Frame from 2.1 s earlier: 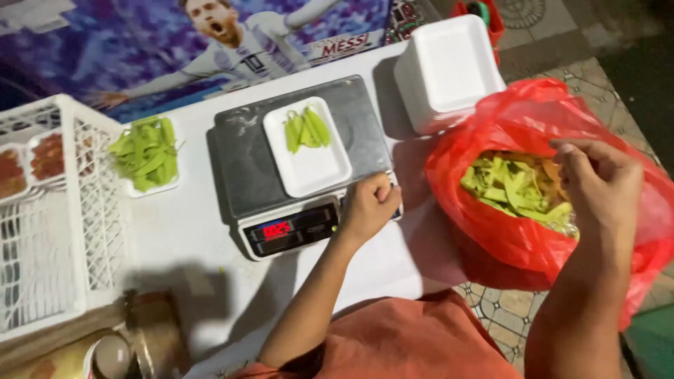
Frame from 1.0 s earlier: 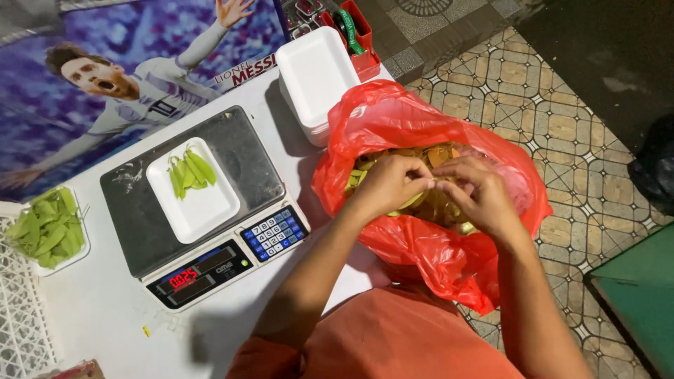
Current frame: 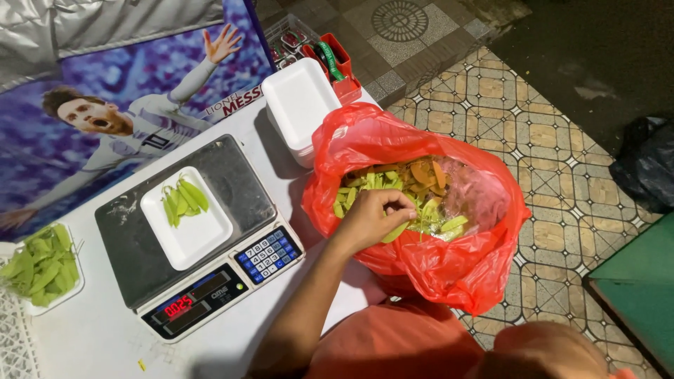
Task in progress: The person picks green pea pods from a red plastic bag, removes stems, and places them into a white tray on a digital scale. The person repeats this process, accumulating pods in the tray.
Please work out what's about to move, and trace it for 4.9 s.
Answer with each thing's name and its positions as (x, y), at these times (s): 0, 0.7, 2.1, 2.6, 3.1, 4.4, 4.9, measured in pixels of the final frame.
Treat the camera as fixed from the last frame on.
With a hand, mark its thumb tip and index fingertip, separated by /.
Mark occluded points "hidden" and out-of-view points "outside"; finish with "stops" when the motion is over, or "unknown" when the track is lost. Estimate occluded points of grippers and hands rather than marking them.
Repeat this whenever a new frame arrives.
bunch of green pea pods: (396, 231) (382, 231) (376, 235) (373, 234) (381, 209) hidden hidden
left hand: (414, 217)/(416, 212) (397, 214)/(398, 210) (384, 218)/(386, 215) (383, 216)/(386, 208) (386, 194)/(387, 183) (374, 198)/(377, 195) (381, 198)/(383, 196)
right hand: outside (406, 227)/(404, 220) (389, 218)/(393, 222) (393, 221)/(392, 214) (390, 194)/(388, 181) (388, 200)/(384, 206) (396, 189)/(392, 188)

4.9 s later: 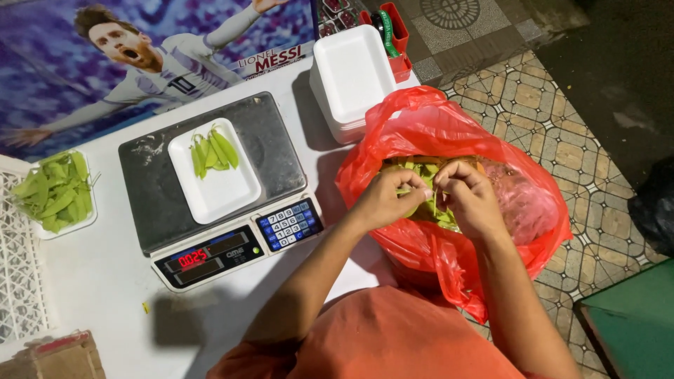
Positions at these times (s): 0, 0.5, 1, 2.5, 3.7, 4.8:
bunch of green pea pods: hidden (411, 195) (421, 214) (381, 168) (418, 187) (422, 194)
left hand: (428, 189)/(430, 188) (428, 193)/(419, 197) (434, 185)/(429, 198) (399, 161)/(407, 164) (432, 175)/(423, 171) (448, 206)/(445, 189)
right hand: (443, 182)/(439, 181) (432, 198)/(431, 199) (448, 181)/(446, 190) (435, 187)/(431, 178) (434, 171)/(430, 167) (450, 163)/(457, 160)

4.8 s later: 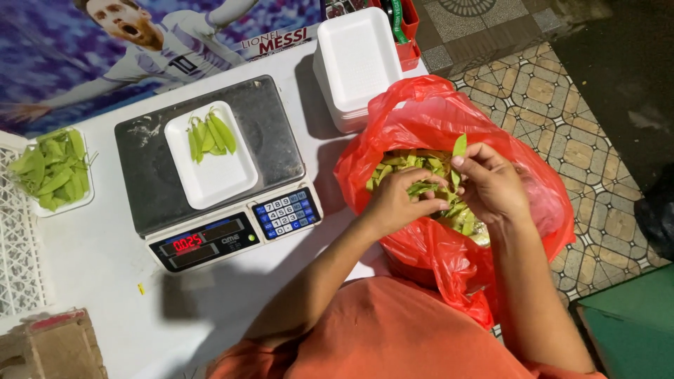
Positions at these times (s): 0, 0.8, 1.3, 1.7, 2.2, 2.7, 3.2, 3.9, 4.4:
bunch of green pea pods: (419, 189) (405, 174) (405, 180) (406, 174) (405, 175) (380, 179) (387, 204) (391, 186) (405, 181)
green pea pod: (458, 156) (458, 157) (464, 154) (457, 167) (487, 147) hidden hidden hidden hidden
green pea pod: hidden hidden hidden hidden hidden hidden hidden (462, 152) (447, 155)
left hand: (446, 203)/(444, 186) (426, 170)/(428, 170) (428, 181)/(427, 171) (427, 183)/(422, 177) (425, 185)/(428, 169) (389, 135)/(413, 150) (406, 164)/(419, 172) (420, 178)/(417, 176) (430, 191)/(428, 185)
right hand: (451, 159)/(458, 156) (440, 183)/(442, 171) (439, 180)/(442, 179) (437, 179)/(437, 176) (457, 171)/(462, 163) (457, 187)/(450, 184) (434, 169)/(435, 160) (455, 167)/(468, 163) (438, 189)/(448, 178)

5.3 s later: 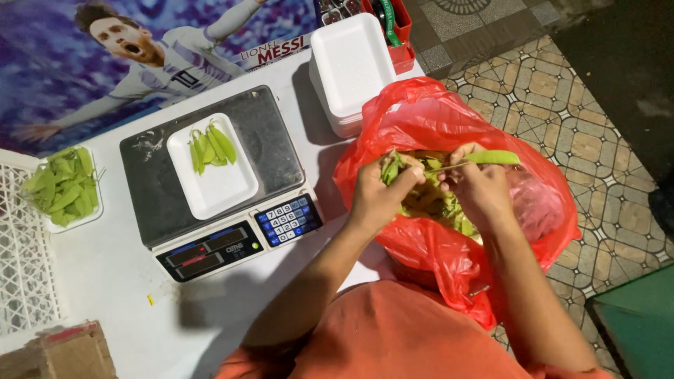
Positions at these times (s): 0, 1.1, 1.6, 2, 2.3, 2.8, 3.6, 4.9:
bunch of green pea pods: (392, 171) (392, 173) (398, 208) (411, 203) (399, 169) (386, 184) (394, 209) (392, 201)
green pea pod: (491, 158) (449, 181) (455, 173) (464, 157) (474, 159) (444, 178) hidden hidden
left hand: (419, 171)/(420, 168) (418, 170)/(417, 163) (427, 178)/(425, 177) (443, 198)/(443, 190) (413, 177)/(403, 147) (383, 140)/(412, 160) (388, 145)/(421, 169) (395, 150)/(423, 173)
right hand: (453, 160)/(454, 158) (423, 178)/(419, 175) (438, 186)/(435, 190) (446, 169)/(442, 170) (451, 164)/(448, 163) (421, 195)/(421, 197) (411, 193)/(387, 185) (421, 196)/(416, 192)

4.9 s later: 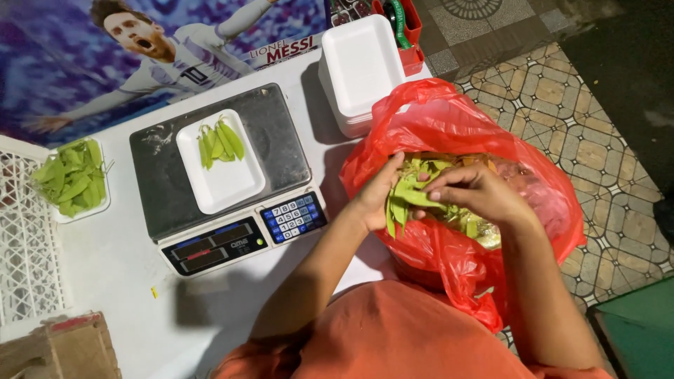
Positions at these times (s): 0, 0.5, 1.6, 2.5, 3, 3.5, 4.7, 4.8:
bunch of green pea pods: (400, 202) (396, 211) (406, 199) (394, 204) (392, 198) (387, 193) (388, 184) (392, 182)
left hand: (405, 151)/(432, 176) (425, 183)/(425, 188) (433, 188)/(429, 189) (410, 168)/(416, 175) (404, 164)/(412, 168) (396, 159)/(403, 163) (394, 146)/(403, 151) (397, 144)/(405, 150)
right hand: (430, 197)/(425, 194) (435, 186)/(434, 185) (436, 189)/(438, 192) (451, 183)/(450, 169) (428, 177)/(432, 159) (418, 175)/(419, 156) (419, 195)/(420, 198) (415, 196)/(415, 197)

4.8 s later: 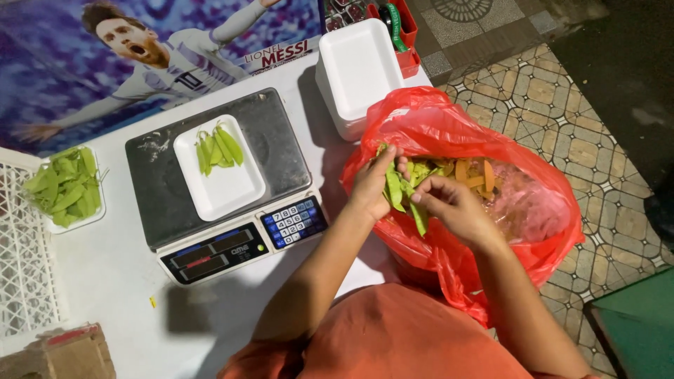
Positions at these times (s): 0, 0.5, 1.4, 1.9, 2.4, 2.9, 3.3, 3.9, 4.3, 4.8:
bunch of green pea pods: (393, 184) (403, 197) (380, 191) (392, 188) (375, 184) (373, 185) (387, 193) (389, 181) stops
green pea pod: hidden hidden hidden hidden hidden (415, 180) (422, 206) (425, 184) stops
left hand: (396, 146)/(405, 152) (409, 155)/(422, 160) (396, 161)/(391, 167) (417, 183)/(408, 177) (386, 153)/(388, 163) (390, 160)/(384, 166) (413, 198)/(408, 191) (410, 192)/(409, 178) stops
right hand: (416, 198)/(417, 199) (418, 188)/(421, 192) (429, 186)/(425, 177) (443, 168)/(448, 151) (412, 204)/(411, 195) (425, 187)/(421, 191) (425, 202)/(422, 201) (439, 191)/(438, 190) (437, 192)/(437, 186) (439, 190)/(440, 182)

